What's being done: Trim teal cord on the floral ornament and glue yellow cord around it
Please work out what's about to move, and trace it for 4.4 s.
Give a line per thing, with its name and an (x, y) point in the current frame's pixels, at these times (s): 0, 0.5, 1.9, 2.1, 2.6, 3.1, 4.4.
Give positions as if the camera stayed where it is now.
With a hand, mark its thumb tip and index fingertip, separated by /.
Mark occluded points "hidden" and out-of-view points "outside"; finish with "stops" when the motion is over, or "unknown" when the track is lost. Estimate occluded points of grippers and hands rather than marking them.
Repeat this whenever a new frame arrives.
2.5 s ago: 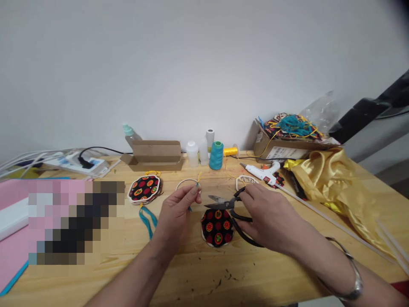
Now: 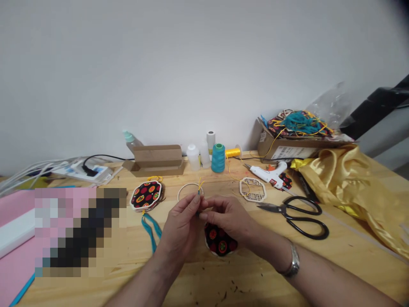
teal cord tassel with yellow tie: (199, 197) (200, 197) (193, 200) (191, 203) (208, 201) (220, 217) (208, 204)
left hand: (202, 198)/(203, 199) (202, 196)/(205, 194) (194, 193)/(198, 191) (194, 193)/(197, 194) (210, 203)/(213, 206) (221, 220)/(221, 230) (209, 204)/(212, 206)
right hand: (201, 216)/(196, 208) (204, 210)/(200, 211) (203, 215)/(202, 219) (203, 220)/(203, 227) (215, 221)/(213, 225) (220, 209)/(220, 215) (216, 202)/(218, 207)

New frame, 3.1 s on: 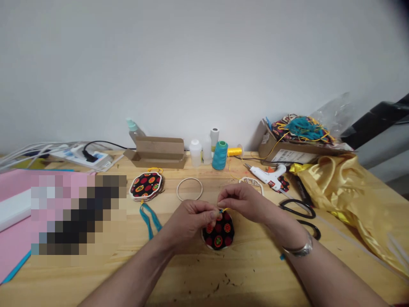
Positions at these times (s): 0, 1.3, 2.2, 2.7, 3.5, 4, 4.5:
teal cord tassel with yellow tie: (219, 211) (209, 198) (211, 208) (208, 201) stops
left hand: (220, 214)/(219, 224) (209, 198)/(212, 201) (218, 210)/(216, 222) (210, 202)/(211, 206) (209, 201)/(213, 202) stops
right hand: (219, 204)/(219, 210) (218, 197)/(218, 201) (215, 207)/(215, 210) (223, 188)/(218, 188) (214, 201)/(213, 197) (216, 199)/(213, 201) (215, 198)/(213, 201)

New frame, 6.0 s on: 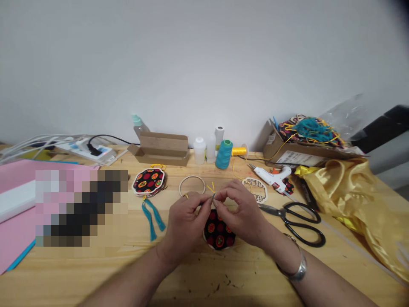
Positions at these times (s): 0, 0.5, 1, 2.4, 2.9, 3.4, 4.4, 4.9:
teal cord tassel with yellow tie: (213, 197) (212, 196) (211, 196) (218, 205) (218, 206) (219, 205) (214, 206) (213, 196)
left hand: (210, 201)/(216, 200) (211, 199)/(214, 200) (211, 196)/(212, 201) (219, 205)/(222, 209) (218, 207)/(224, 211) (218, 206)/(224, 210) (215, 210)/(218, 221) (213, 199)/(216, 203)
right hand: (218, 201)/(218, 205) (216, 208)/(216, 212) (222, 197)/(213, 200) (221, 208)/(223, 212) (221, 208)/(224, 212) (220, 206)/(223, 209) (216, 206)/(220, 211) (214, 212)/(218, 218)

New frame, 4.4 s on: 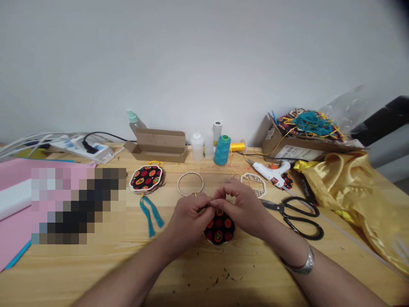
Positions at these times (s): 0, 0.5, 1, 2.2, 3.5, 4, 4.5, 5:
teal cord tassel with yellow tie: (212, 201) (210, 192) (208, 188) (209, 190) (208, 189) (209, 189) (208, 186) (215, 196)
left hand: (213, 206)/(216, 217) (211, 194)/(214, 199) (208, 191)/(210, 197) (209, 190)/(209, 203) (206, 189)/(207, 196) (208, 190)/(208, 197) (208, 187)/(210, 195) (216, 194)/(220, 204)
right hand: (214, 202)/(217, 206) (212, 208)/(215, 213) (207, 222)/(210, 228) (229, 184)/(231, 190) (208, 224)/(208, 231) (199, 241)/(194, 248) (217, 197)/(219, 211) (215, 191)/(219, 198)

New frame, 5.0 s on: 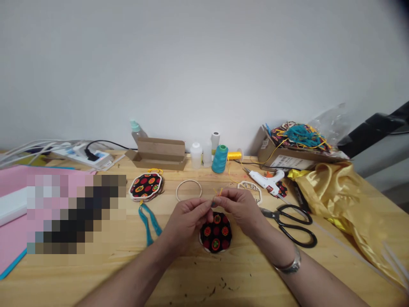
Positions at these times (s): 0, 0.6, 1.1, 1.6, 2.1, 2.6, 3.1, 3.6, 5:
black scissors: (285, 220) (285, 220) (285, 220) (285, 220) (285, 220) (285, 220) (285, 220) (285, 220) (277, 217)
teal cord tassel with yellow tie: (213, 204) (223, 191) (233, 182) (207, 197) (204, 201) (215, 206) (220, 206) (223, 210) (209, 202)
left hand: (213, 202)/(217, 211) (211, 200)/(213, 208) (207, 199)/(209, 205) (212, 203)/(214, 205) (210, 199)/(213, 204) (217, 210)/(216, 223) (222, 220)/(224, 224) (225, 231)/(228, 234) (214, 202)/(217, 208)
right hand: (213, 199)/(216, 206) (238, 178)/(241, 188) (240, 178)/(240, 184) (213, 219)/(208, 221) (206, 235)/(210, 230) (211, 208)/(212, 209) (220, 197)/(222, 199) (224, 192)/(225, 194) (283, 214)/(276, 213)

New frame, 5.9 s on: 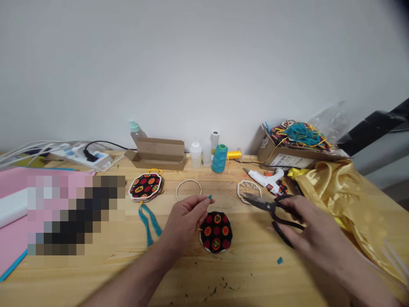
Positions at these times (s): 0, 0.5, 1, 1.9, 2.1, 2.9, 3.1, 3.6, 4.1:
black scissors: (276, 211) (235, 213) (233, 217) (232, 217) (232, 216) (298, 230) (289, 213) (299, 223) (299, 223)
teal cord tassel with yellow tie: (209, 200) (207, 197) (208, 200) (207, 202) (207, 203) (202, 196) (199, 194) (194, 191) (205, 203)
left hand: (212, 199)/(215, 203) (211, 198)/(213, 203) (212, 201)/(216, 205) (212, 202)/(217, 205) (212, 202)/(216, 207) (204, 193)/(206, 199) (202, 193)/(203, 197) (197, 189)/(198, 195) (190, 190)/(190, 176)
right hand: (277, 223)/(278, 208) (225, 223)/(237, 220) (222, 228)/(236, 227) (223, 230)/(236, 232) (225, 225)/(240, 229) (303, 234)/(303, 235) (284, 219)/(282, 219) (199, 234)/(205, 244) (222, 209)/(226, 219)

